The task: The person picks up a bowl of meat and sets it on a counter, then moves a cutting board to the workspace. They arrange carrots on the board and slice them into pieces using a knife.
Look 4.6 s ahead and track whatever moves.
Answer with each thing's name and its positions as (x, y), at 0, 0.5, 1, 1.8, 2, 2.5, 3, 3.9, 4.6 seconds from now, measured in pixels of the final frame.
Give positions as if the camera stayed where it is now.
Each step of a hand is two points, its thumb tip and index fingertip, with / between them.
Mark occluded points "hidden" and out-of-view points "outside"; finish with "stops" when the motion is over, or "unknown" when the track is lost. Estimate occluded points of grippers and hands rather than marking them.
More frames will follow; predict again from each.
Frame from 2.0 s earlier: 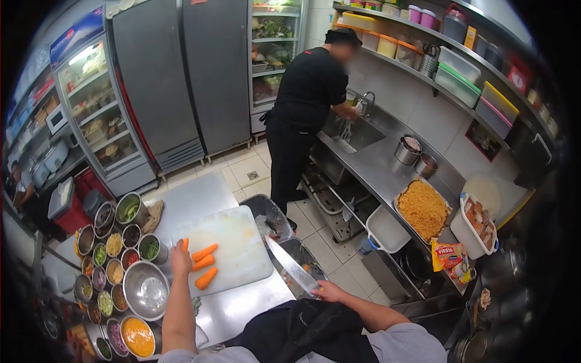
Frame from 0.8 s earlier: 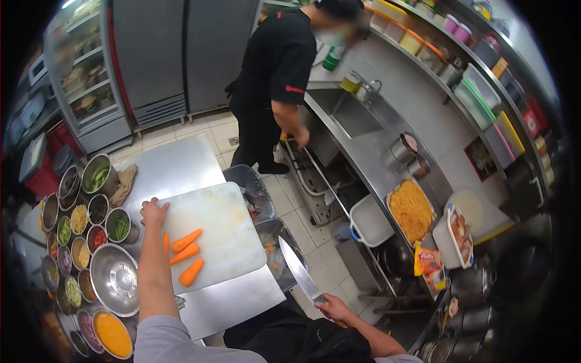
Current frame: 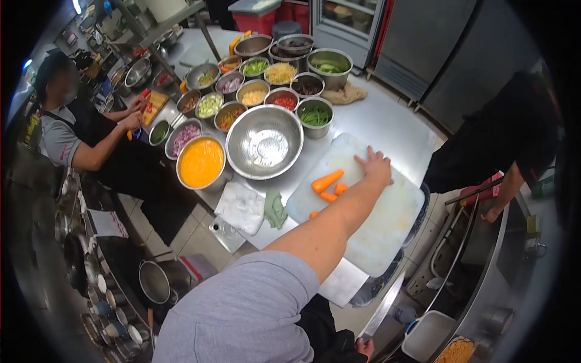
chef's knife with yellow handle: (381, 310) (390, 305) (394, 305) (337, 326) (339, 326) (354, 309) (403, 265) (408, 300) (372, 291)
white plastic cutting board: (359, 204) (351, 226) (350, 226) (350, 226) (350, 226) (350, 226) (342, 226) (333, 245) (337, 240)
small green cloth: (275, 209) (275, 209) (275, 209) (271, 203) (270, 204) (269, 184) stops
thick peeled carrot: (314, 215) (314, 215) (314, 215) (314, 215) (314, 215) (314, 215) (314, 215) (314, 215) (298, 266)
left hand: (390, 181)/(386, 158) (389, 211)/(388, 185) (269, 220)/(256, 205) (263, 216)/(260, 205) (261, 217)/(259, 203) (271, 206)/(272, 187) (359, 190)/(365, 176) (350, 212)/(354, 188) (288, 272)/(295, 256)
right hand: (360, 335)/(362, 332) (373, 329)/(375, 326) (370, 337)/(372, 332) (323, 348)/(328, 349) (321, 348)/(325, 349) (338, 334)/(340, 335) (393, 286)/(391, 288) (396, 322)/(395, 323) (366, 318)/(367, 314)

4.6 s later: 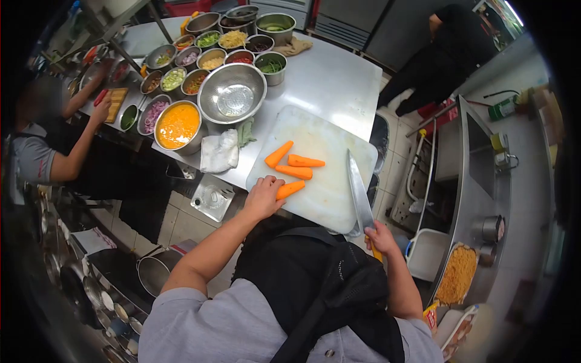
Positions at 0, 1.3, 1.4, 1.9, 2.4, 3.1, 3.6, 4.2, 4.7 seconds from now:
chef's knife with yellow handle: (361, 201) (354, 192) (355, 192) (358, 192) (375, 179) (387, 209) (384, 211) (388, 222) (391, 265)
peeled carrot: (294, 172) (294, 172) (294, 172) (305, 177) (365, 192) (375, 206) (292, 187) (287, 174) (287, 174)
thick peeled carrot: (289, 190) (333, 177) stops
left hand: (282, 198)/(283, 180) (312, 174)/(313, 172) (311, 168)/(311, 166) (303, 179)/(310, 168) (374, 196)/(369, 189) (386, 214)/(378, 204) (298, 196)/(308, 175) (383, 242)/(390, 236) (378, 218)/(382, 208)
right hand: (366, 228)/(365, 226) (362, 223)/(364, 215) (362, 223)/(364, 216) (362, 225)/(365, 212) (387, 222)/(394, 202) (387, 242)/(395, 224) (387, 248)/(402, 228) (383, 259)/(402, 240) (389, 299)/(401, 289)

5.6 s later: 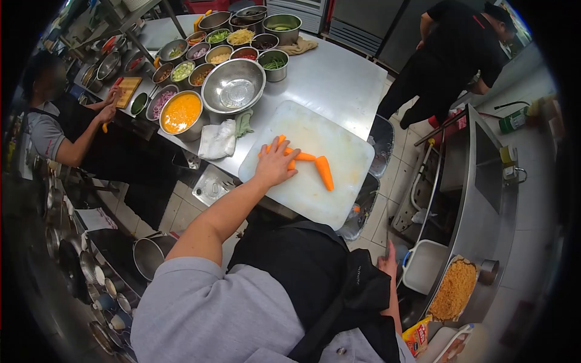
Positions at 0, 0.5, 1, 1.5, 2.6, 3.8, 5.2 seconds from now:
chef's knife with yellow handle: (388, 234) (374, 218) (365, 199) (339, 193) (341, 192) (335, 188) (334, 185)
peeled carrot: (277, 143) (262, 145) stops
peeled carrot: (300, 155) (282, 158) stops
peeled carrot: (288, 165) (265, 166) (258, 170) stops
left hand: (294, 171)/(298, 149) (270, 171)/(271, 145) (310, 176)/(320, 169) (323, 185)/(329, 176) (326, 181)/(333, 176) (325, 177)/(332, 175) (323, 173)/(329, 171)
right hand: (381, 257)/(392, 238) (370, 250)/(379, 230) (363, 230)/(367, 218) (356, 227)/(358, 224) (358, 228)/(360, 224) (348, 224)/(350, 219) (346, 220)/(348, 216)

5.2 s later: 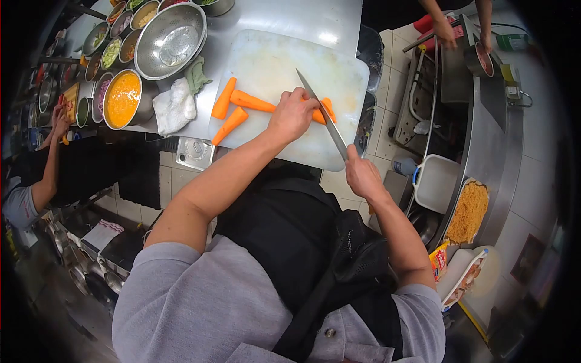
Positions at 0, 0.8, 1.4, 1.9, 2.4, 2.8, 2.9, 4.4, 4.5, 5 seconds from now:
chef's knife with yellow handle: (328, 121) (330, 124) (323, 118) (326, 122) (325, 117) (314, 110) (315, 111) (326, 117) (323, 119) (304, 100)
left hand: (311, 109)/(318, 104) (309, 110)/(313, 102) (306, 107)/(310, 100) (306, 107)/(309, 99) stops
right hand: (351, 162)/(353, 156) (353, 168)/(357, 162) (345, 157)/(348, 150) (350, 164)/(353, 158) (347, 160)/(353, 152) (340, 151)/(342, 145) (340, 150)/(343, 144) (351, 160)/(355, 153) (350, 161)/(354, 155) (340, 151)/(339, 144)

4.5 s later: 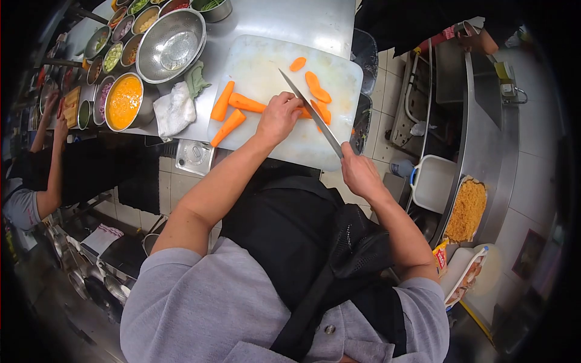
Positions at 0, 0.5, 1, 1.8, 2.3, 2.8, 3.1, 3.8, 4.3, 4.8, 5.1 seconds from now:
chef's knife with yellow handle: (318, 120) (299, 102) (313, 116) (312, 115) (309, 119) (313, 119) (306, 119) (312, 119) (309, 120) (310, 121) (301, 118)
right hand: (346, 160)/(349, 153) (335, 151)/(335, 144) (343, 157)/(345, 149) (341, 155)/(343, 148) (336, 159)/(337, 153) (339, 159)/(343, 153) (328, 157)/(331, 151) (337, 162)/(342, 155) (331, 157)/(335, 150) (335, 164)/(339, 157) (325, 156)/(328, 149)

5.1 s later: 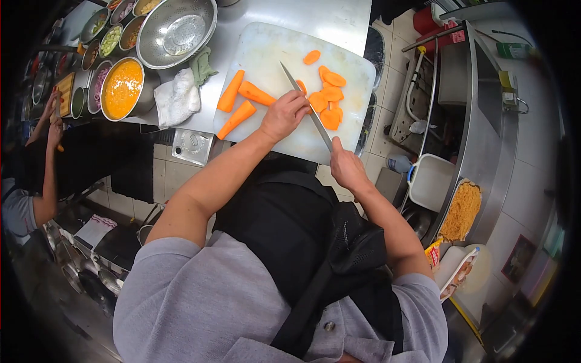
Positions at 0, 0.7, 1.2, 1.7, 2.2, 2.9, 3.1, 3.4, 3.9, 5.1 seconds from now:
chef's knife with yellow handle: (313, 113) (324, 119) (314, 115) (330, 112) (357, 136) (380, 140) (399, 139) (402, 141) (401, 158) (382, 137)
thick peeled carrot: (307, 109) (307, 108) (303, 109) (312, 105) (334, 112) (334, 112) (334, 111) (328, 102) stops
left hand: (307, 106)/(307, 102) (306, 107)/(307, 102) (304, 107)/(304, 103) (310, 110)/(311, 104) (328, 132)/(343, 112) (326, 127)/(335, 109) (326, 114)/(326, 93) (339, 76)/(328, 60) (333, 72)/(334, 64) (339, 70)/(345, 57)
right hand: (335, 154)/(339, 147) (346, 162)/(351, 156) (333, 155)/(339, 150) (349, 151)/(353, 143) (382, 163)/(378, 141) (409, 165)/(403, 144) (419, 179)/(421, 157) (407, 187)/(415, 166) (395, 200)/(407, 181) (387, 181)/(395, 161)

